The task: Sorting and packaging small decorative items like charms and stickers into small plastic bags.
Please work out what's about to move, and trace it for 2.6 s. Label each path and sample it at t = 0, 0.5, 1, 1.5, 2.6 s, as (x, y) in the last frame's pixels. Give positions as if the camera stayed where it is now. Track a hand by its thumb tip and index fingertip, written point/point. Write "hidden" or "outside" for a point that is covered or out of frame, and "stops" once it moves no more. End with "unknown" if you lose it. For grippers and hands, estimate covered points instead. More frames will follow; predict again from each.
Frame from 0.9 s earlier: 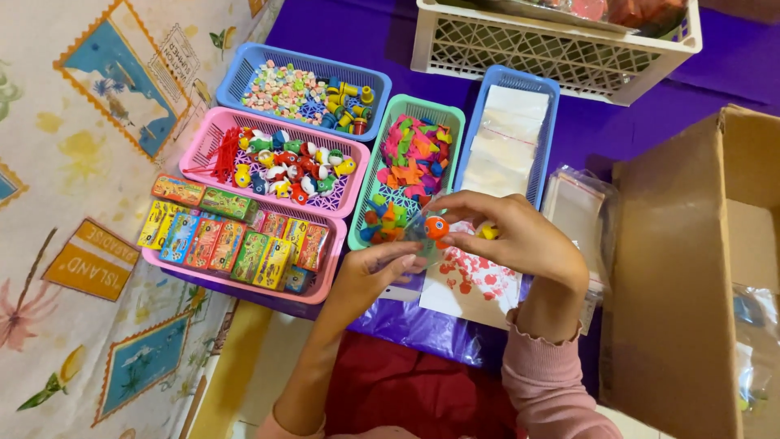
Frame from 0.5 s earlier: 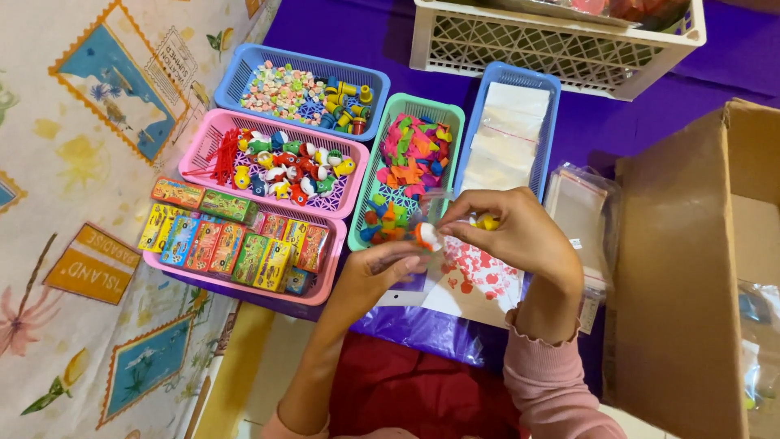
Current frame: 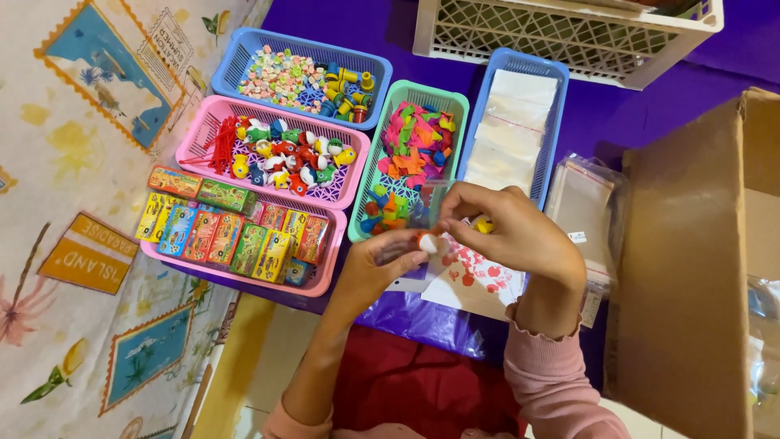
orange fish charm: (427, 241) (426, 243) (422, 231) (425, 236) (424, 221)
small clear plastic bag: (420, 222) (420, 228) (421, 219) (426, 217) (427, 199)
yellow toy charm: (484, 224) (482, 233) (475, 235) (484, 223) (508, 214)
left hand: (425, 255)/(423, 233) (441, 258)/(434, 224) (426, 244)/(418, 210) (431, 253)/(418, 216) (415, 237)/(414, 231)
right hand: (448, 226)/(442, 221) (444, 237)/(442, 231) (446, 244)/(440, 237) (446, 221)/(432, 216) (461, 192)/(453, 184)

